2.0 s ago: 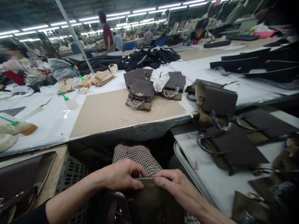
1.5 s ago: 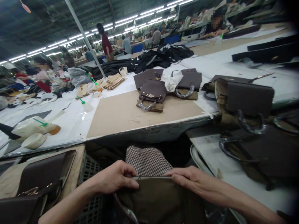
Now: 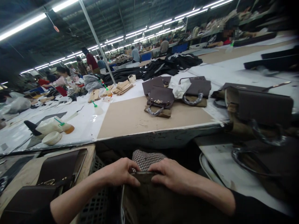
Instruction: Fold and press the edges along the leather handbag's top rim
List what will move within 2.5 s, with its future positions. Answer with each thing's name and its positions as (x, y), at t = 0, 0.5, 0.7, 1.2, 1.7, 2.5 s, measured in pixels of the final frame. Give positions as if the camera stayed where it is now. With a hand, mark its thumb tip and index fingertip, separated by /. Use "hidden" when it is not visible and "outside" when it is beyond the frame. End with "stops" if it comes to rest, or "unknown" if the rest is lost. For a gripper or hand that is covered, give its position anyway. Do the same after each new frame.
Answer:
brown and olive leather handbag: (159, 200) (161, 200) (161, 198) (162, 194) (166, 200) (170, 200)
left hand: (140, 187)/(141, 179) (144, 181)/(146, 178) (145, 179)/(145, 178) (148, 172)/(147, 175) (144, 175)/(147, 178) (141, 178)/(145, 167)
right hand: (155, 181)/(152, 182) (151, 183)/(150, 178) (150, 178)/(149, 177) (150, 172)/(149, 175) (154, 175)/(156, 184) (151, 170)/(153, 175)

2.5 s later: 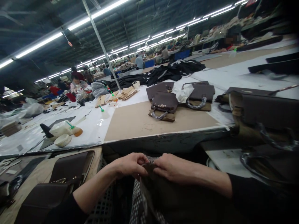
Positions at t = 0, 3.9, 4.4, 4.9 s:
brown and olive leather handbag: (175, 198) (30, 161) stops
brown and olive leather handbag: (164, 106) (165, 193) (152, 197) (146, 182)
left hand: (148, 177)/(150, 167) outside (115, 212)/(118, 211) (134, 196)/(129, 185)

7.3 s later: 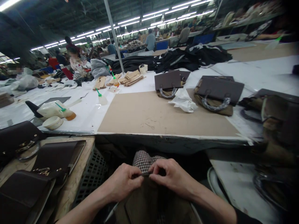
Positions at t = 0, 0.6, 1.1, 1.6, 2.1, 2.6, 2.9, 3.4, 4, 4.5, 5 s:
brown and olive leather handbag: (152, 203) (153, 205) (161, 216) outside outside outside outside outside outside outside outside
left hand: (143, 178)/(139, 187) (156, 184)/(152, 176) (159, 181)/(157, 181) (144, 214)/(158, 205) (171, 213)/(173, 200) (173, 206)/(180, 194) (187, 218)/(188, 213) (185, 223)/(184, 222) outside outside outside
right hand: (153, 176)/(156, 179) (154, 174)/(157, 169) outside/(193, 183) outside/(210, 218) outside/(203, 204) outside outside outside (208, 219)/(198, 211) (181, 210)/(170, 203) (182, 206)/(179, 210)

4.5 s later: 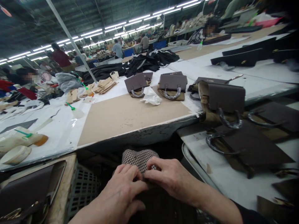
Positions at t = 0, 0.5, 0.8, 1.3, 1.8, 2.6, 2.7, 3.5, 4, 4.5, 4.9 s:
brown and olive leather handbag: (156, 205) (158, 204) (158, 204) (170, 207) (164, 201) (169, 200) (168, 200) (174, 204) (173, 211) (174, 212) (168, 207)
left hand: (141, 207)/(152, 194) (146, 206)/(152, 193) (151, 208)/(159, 197) (157, 211)/(159, 199) (153, 202)/(157, 192) (157, 186)/(159, 189) (158, 184)/(157, 190) (158, 194)/(158, 199) (170, 196)/(174, 193) (164, 199)/(166, 200) (162, 192)/(163, 202)
right hand: (152, 178)/(145, 178) (156, 177)/(154, 181) (165, 188)/(163, 192) (164, 193)/(165, 193) (173, 199)/(166, 196) (186, 182)/(183, 190) (184, 186)/(177, 192) (197, 193)/(192, 196) (198, 200)/(191, 207) (198, 199)/(193, 204) (190, 192)/(189, 200)

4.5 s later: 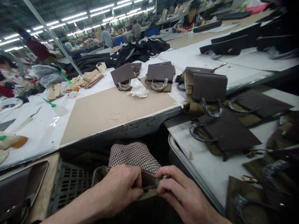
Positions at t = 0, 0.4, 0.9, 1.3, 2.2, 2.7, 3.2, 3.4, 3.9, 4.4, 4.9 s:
brown and olive leather handbag: (144, 203) (140, 198) (141, 187) (141, 181) (141, 181) (141, 184) (141, 187) (139, 190) (137, 184) (138, 190) (122, 183)
left hand: (137, 191)/(138, 192) (137, 184)/(137, 193) (128, 179)/(136, 185) (136, 167)/(132, 171) (133, 162)/(131, 164) (133, 164)/(132, 165) (132, 169)/(129, 170) (132, 170)/(127, 171) (129, 164)/(125, 167) (130, 172)/(128, 161) (102, 177)/(107, 170)
right hand: (167, 188)/(161, 193) (161, 182)/(159, 190) (162, 174)/(156, 163) (157, 171)/(155, 161) (154, 168)/(151, 161) (153, 169)/(147, 166) (154, 171)/(148, 174) (152, 173)/(148, 175) (153, 167)/(148, 168) (144, 174)/(140, 176) (129, 167)/(121, 169)

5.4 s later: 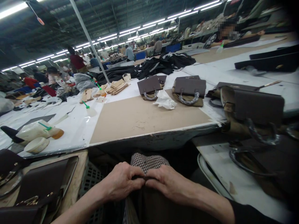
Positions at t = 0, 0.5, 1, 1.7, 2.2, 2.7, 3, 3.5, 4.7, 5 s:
brown and olive leather handbag: (164, 205) (169, 206) (177, 221) outside (175, 200) outside outside outside (141, 211) (142, 212)
left hand: (142, 182)/(143, 189) (137, 184)/(142, 178) (144, 188)/(147, 189) (129, 161)/(133, 163) (144, 213)/(135, 184) outside outside outside/(135, 205) (119, 215)/(121, 216) (120, 216)/(122, 217)
right hand: (147, 184)/(149, 190) (159, 185)/(153, 186) (146, 190)/(150, 193) (163, 185)/(161, 187) (200, 170)/(175, 171) unknown

